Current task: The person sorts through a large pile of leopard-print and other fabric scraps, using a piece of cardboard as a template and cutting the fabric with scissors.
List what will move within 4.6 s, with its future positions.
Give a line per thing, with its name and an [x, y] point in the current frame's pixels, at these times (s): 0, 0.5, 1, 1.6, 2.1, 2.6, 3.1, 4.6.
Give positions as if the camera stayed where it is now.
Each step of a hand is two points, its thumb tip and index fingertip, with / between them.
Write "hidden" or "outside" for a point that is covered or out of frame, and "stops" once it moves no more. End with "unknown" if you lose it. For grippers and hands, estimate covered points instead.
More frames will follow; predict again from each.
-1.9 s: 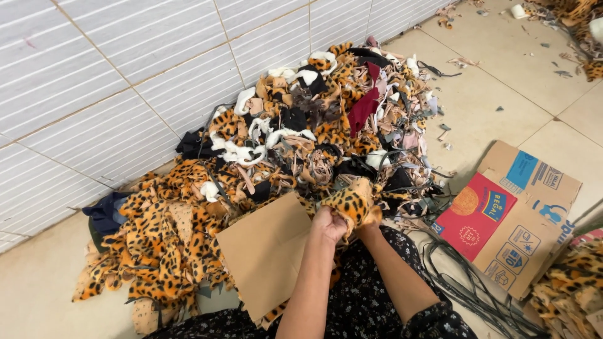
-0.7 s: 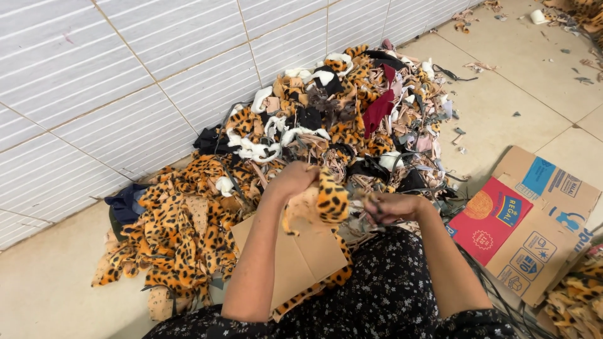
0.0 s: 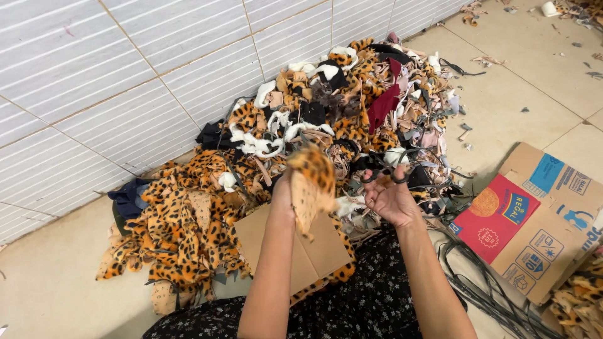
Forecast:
scissors with fabric-wrapped handles: [382, 172] [344, 183] [314, 175] [306, 181] [316, 178] [319, 181] [321, 181] [320, 235]
large curved leopard-print fabric piece: [311, 186] [282, 211] [285, 214] [275, 220] [277, 219] [284, 219] [284, 217] [282, 229]
left hand: [299, 163]/[312, 164] [256, 230]/[237, 214] [246, 218]/[243, 219] [216, 233]/[218, 236] [215, 229]/[222, 232] [224, 227]/[226, 224] [226, 219]/[225, 218] [286, 230]/[291, 193]
right hand: [402, 166]/[382, 176] [323, 196]/[337, 171] [317, 188]/[325, 188] [317, 191]/[323, 193] [330, 192]/[338, 192] [332, 194]/[338, 195] [333, 192]/[336, 192] [313, 260]/[314, 245]

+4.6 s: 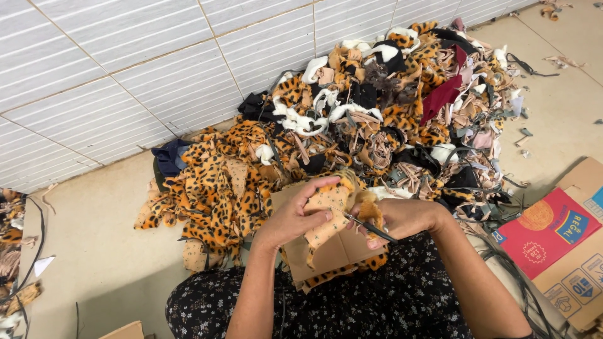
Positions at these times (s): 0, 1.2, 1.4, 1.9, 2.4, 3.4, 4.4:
scissors with fabric-wrapped handles: [363, 224] [351, 223] [348, 219] [346, 213] [346, 206] [403, 209] hidden
large curved leopard-print fabric piece: [327, 212] [331, 220] [330, 218] [331, 219] [331, 220] [318, 236] [306, 224]
small leopard-print offcut: hidden hidden hidden hidden hidden [323, 189] [269, 126]
left hand: [331, 214]/[340, 176] [338, 227]/[343, 190] [336, 226]/[341, 188] [340, 229]/[344, 195] [340, 227]/[338, 188] [310, 221]/[311, 194] [301, 205]/[301, 206]
right hand: [356, 248]/[353, 233] [350, 247]/[337, 227] [347, 241]/[337, 218] [340, 231]/[339, 225] [336, 229]/[341, 218] [399, 226]/[404, 218] [316, 160]/[298, 154]

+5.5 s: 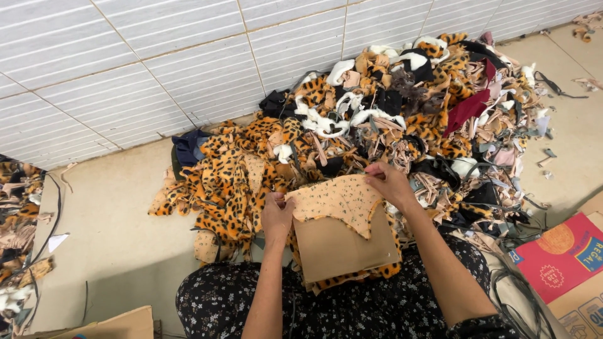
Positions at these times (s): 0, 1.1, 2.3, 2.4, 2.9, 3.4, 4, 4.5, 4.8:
short leopard-print fabric strip: hidden [285, 136] [337, 214] [337, 211] [342, 199] [331, 223] [329, 224] [317, 240] [306, 248]
left hand: [291, 199]/[282, 196] [271, 161]/[279, 164] [352, 238]/[352, 221] [344, 235]/[347, 223] [333, 218]/[343, 212] [310, 223]/[309, 225] [308, 222]/[310, 224] [296, 227]/[299, 224] [291, 227]/[296, 221]
right hand: [365, 182]/[365, 173] [306, 157]/[295, 149] [336, 208]/[327, 185] [337, 211]/[331, 182] [349, 192]/[342, 166] [353, 233]/[354, 235] [360, 237]/[354, 238] [338, 264]/[328, 260] [316, 283]/[309, 281]

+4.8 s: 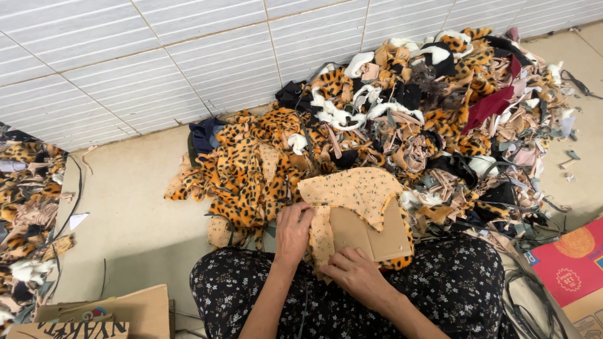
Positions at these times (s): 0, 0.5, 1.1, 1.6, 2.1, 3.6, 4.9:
long leopard-print fabric strip: hidden hidden [289, 174] [281, 156] [310, 176] [273, 186] [259, 201]
left hand: [307, 217]/[313, 212] [308, 218]/[312, 213] [273, 185]/[273, 181] [280, 167]/[279, 168] [277, 166]/[277, 160] [247, 173]/[242, 176] [342, 246]/[339, 248]
right hand: [331, 273]/[324, 270] [335, 271]/[331, 265] [289, 184]/[280, 186] [270, 150]/[273, 139] [326, 177]/[314, 166] [271, 178]/[267, 163] [403, 239]/[395, 239]

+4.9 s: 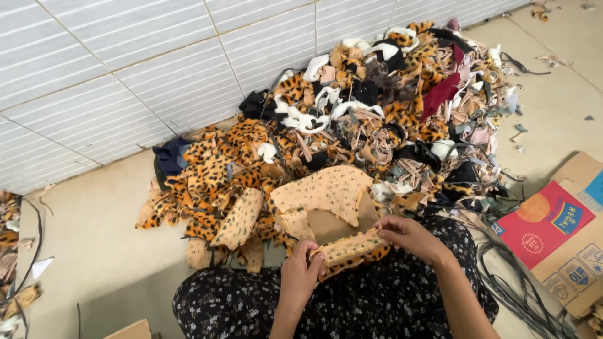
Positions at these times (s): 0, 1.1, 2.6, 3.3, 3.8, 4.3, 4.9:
long leopard-print fabric strip: [239, 218] [239, 218] [239, 218] [239, 218] [234, 221] [245, 218] [235, 236]
left hand: [323, 252]/[320, 255] [237, 242]/[237, 248] [262, 152]/[257, 146] [273, 140]/[277, 139] [249, 178]/[253, 178] [239, 213]/[238, 216] [243, 237]/[248, 227]
right hand: [381, 235]/[374, 236] [378, 225]/[381, 211] [288, 134]/[283, 132] [308, 151]/[300, 156] [302, 167]/[306, 166] [257, 164]/[257, 159] [273, 167]/[266, 173]

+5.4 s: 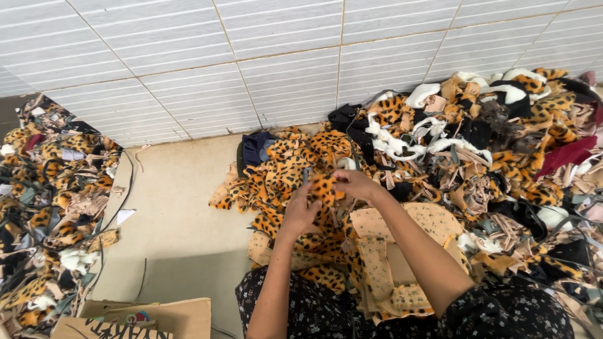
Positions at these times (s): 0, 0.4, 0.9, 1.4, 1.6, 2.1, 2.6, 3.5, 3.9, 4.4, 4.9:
wide leopard-print fabric scrap: [326, 190] [325, 183] [342, 197] [408, 240] [430, 267] stops
left hand: [321, 199]/[312, 183] [322, 183]/[307, 173] [328, 168]/[354, 175] [385, 222]/[378, 212] [407, 264]/[393, 244] [398, 267]/[399, 249] [395, 257]/[394, 252] [484, 227]/[479, 220] [486, 198]/[480, 190] [490, 206]/[482, 198] [515, 196]/[505, 198]
right hand: [333, 184]/[334, 176] [332, 173]/[330, 168] [362, 215]/[349, 219] [462, 236]/[445, 236] [462, 259]/[459, 259] [452, 257]/[449, 246] [458, 255]/[462, 238] [507, 208]/[497, 194] [477, 185]/[486, 158] [529, 206]/[535, 199] [510, 202]/[506, 196]

